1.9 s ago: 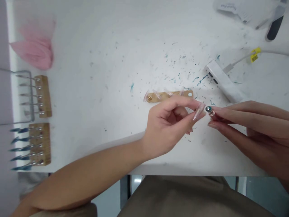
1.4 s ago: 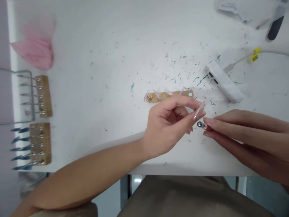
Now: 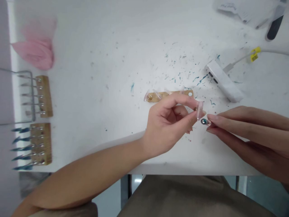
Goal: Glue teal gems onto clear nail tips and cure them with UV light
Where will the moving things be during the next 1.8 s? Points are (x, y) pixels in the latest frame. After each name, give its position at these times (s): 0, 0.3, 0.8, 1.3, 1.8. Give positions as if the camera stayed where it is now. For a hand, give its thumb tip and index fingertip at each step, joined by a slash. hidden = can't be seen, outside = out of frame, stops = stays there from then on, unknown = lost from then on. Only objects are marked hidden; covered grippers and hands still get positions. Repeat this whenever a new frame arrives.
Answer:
small metal tool with a teal gem tip: (205, 122) (210, 114) (215, 113) (213, 118) (215, 120)
left hand: (220, 125)/(201, 115) (218, 122)/(201, 115) (218, 126)/(199, 118) (220, 127)/(199, 119) (208, 117)/(200, 119)
right hand: (216, 132)/(203, 121) (212, 145)/(212, 118) (221, 125)/(213, 116) (219, 126)/(213, 119) (220, 130)/(212, 120)

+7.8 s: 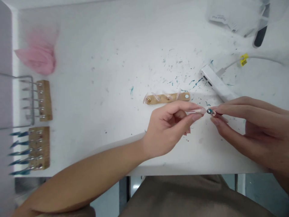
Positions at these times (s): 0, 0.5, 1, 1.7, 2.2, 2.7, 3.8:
small metal tool with a teal gem tip: (211, 112) (212, 110) (212, 110) (211, 110) (209, 118) (245, 72) (235, 71)
white handheld UV lamp: (218, 84) (218, 84) (218, 84) (218, 84) (218, 84) (218, 84) (229, 84)
left hand: (208, 115)/(208, 116) (212, 118)/(207, 118) (204, 114)/(204, 114) (207, 116)/(208, 117) (204, 113)/(201, 114) stops

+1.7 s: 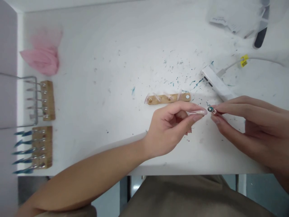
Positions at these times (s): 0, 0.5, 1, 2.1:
small metal tool with a teal gem tip: (212, 110) (210, 118) (245, 73) (235, 72)
white handheld UV lamp: (219, 85) (219, 85) (219, 85) (228, 84)
left hand: (208, 116)/(208, 117) (205, 113)/(202, 114) stops
right hand: (213, 115)/(214, 110) (213, 119)/(212, 116) (246, 84)/(245, 76) (228, 91)/(230, 81)

